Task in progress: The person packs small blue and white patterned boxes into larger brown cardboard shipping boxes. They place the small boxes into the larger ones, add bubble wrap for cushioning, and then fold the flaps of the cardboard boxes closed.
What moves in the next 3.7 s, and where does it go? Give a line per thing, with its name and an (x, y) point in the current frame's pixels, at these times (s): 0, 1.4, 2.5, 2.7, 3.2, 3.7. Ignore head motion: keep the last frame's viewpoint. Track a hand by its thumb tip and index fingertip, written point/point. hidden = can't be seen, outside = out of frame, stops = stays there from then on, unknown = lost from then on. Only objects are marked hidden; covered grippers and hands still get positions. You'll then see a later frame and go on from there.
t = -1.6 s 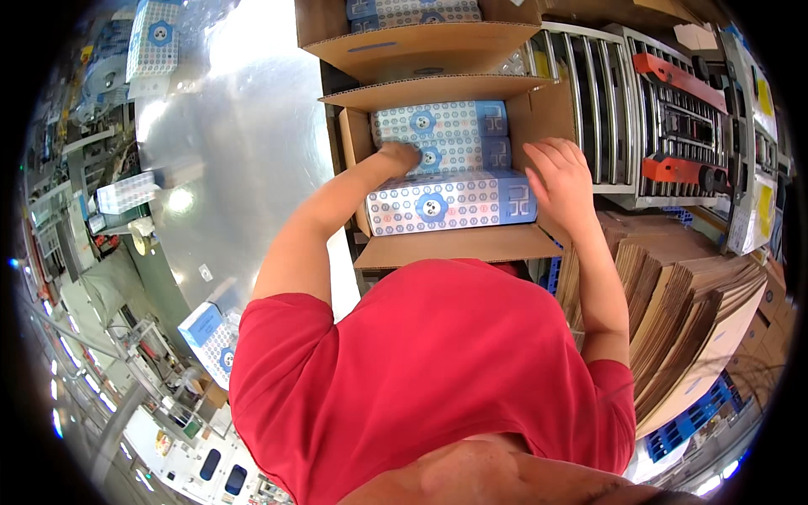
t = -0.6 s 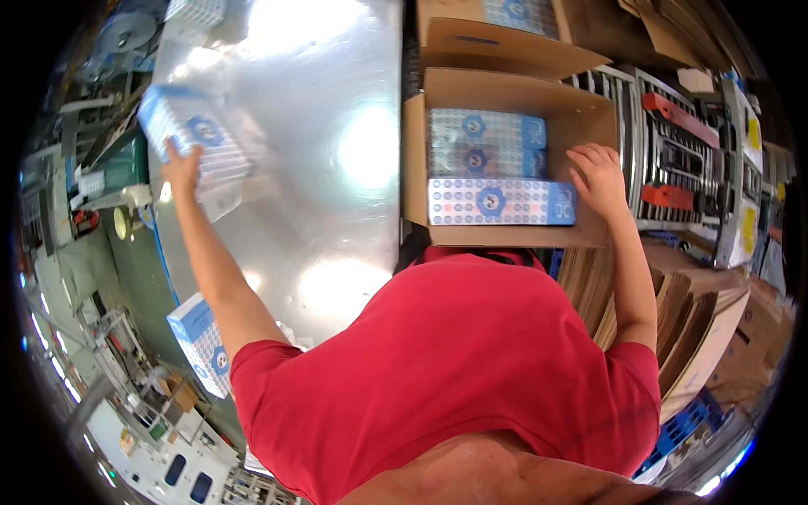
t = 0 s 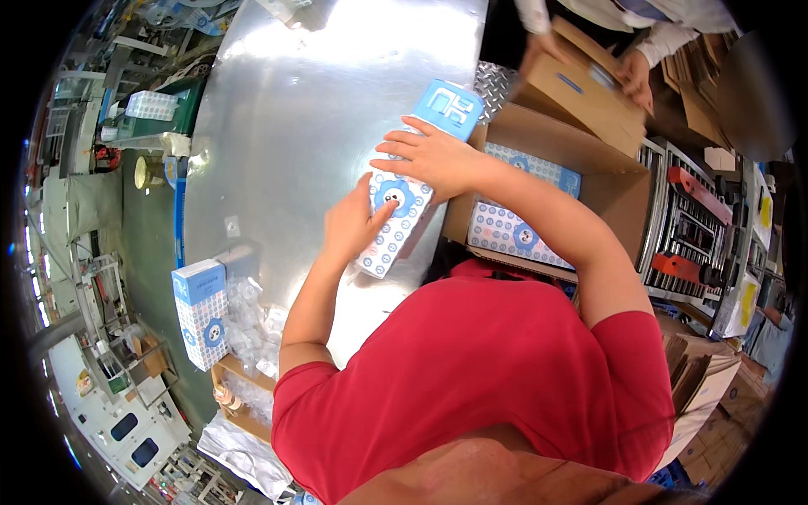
brown cardboard shipping box: (549, 202) (549, 202) (549, 202) (549, 202) (582, 223) (594, 225)
blue and white patterned box: (414, 179) (460, 233) (559, 167) (552, 168) (565, 174) (565, 174)
blue and white patterned box: (151, 106) (375, 147) (592, 215) (610, 223) stops
left hand: (396, 203)/(373, 178) (372, 149)/(358, 90) (527, 210)/(546, 188) (520, 186)/(528, 156) (518, 169)/(511, 145) (553, 240)/(575, 201)
right hand: (421, 196)/(378, 164) (477, 222)/(454, 188) (560, 202)/(561, 162) (545, 194)/(551, 161) (594, 244)/(618, 210) (597, 270)/(603, 231)

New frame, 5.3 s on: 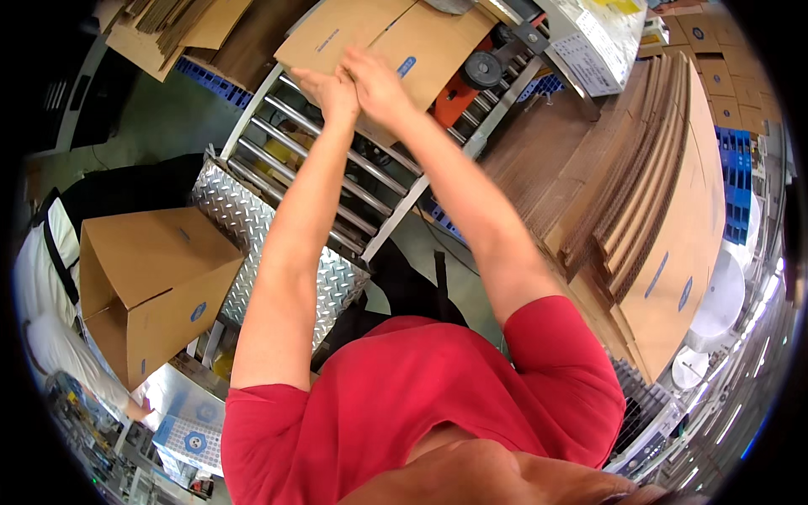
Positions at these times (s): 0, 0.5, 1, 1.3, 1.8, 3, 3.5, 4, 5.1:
brown cardboard shipping box: (385, 57) (440, 84) (440, 84) hidden hidden hidden hidden hidden hidden
brown cardboard shipping box: (675, 234) (675, 234) (687, 266) (540, 343) (209, 415) (241, 406) (268, 321) (245, 380) (242, 345)
left hand: (341, 65)/(294, 67) (345, 318)/(344, 314) (317, 334)/(318, 320) (381, 372)/(392, 353) (197, 475)/(185, 464) (273, 475)/(233, 448) (225, 378)/(226, 350) (282, 436)/(239, 409) (195, 429)/(178, 436)
right hand: (357, 78)/(351, 52) (577, 284)/(603, 265) (611, 328)/(624, 316) (385, 432)/(387, 432) (319, 408)/(303, 403) (256, 410)/(235, 421) (282, 318)/(253, 295) (365, 214)/(348, 208) (269, 348)/(218, 346)

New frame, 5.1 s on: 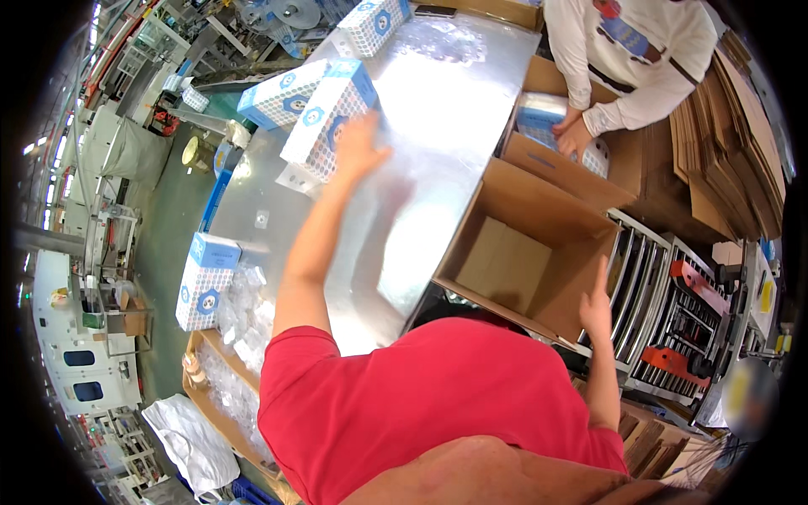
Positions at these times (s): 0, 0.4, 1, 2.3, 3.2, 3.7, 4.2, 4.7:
blue and white patterned box: (328, 120) (392, 157) (389, 184) (654, 300) (513, 258) (507, 251) (499, 242) hidden
blue and white patterned box: (280, 96) (280, 96) (293, 99) (548, 285) (493, 283) stops
blue and white patterned box: (189, 95) (189, 95) (189, 95) (189, 95) (338, 117) (396, 166) (398, 178) (537, 187)
blue and white patterned box: hidden hidden hidden (272, 85) (272, 85) (272, 85) (352, 144) (371, 181)
left hand: (387, 154)/(372, 122) (377, 203)/(383, 161) (354, 112)/(353, 108) (523, 298)/(549, 266) (356, 107)/(345, 93) (332, 93)/(324, 82) (314, 196)/(318, 184) (372, 155)/(373, 115)
right hand: (592, 296)/(614, 258) (501, 236)/(497, 184) (428, 208)/(406, 170) (663, 332)/(653, 303) (510, 284)/(496, 263) (423, 241)/(379, 227) (426, 205)/(393, 192) (594, 263)/(595, 213)

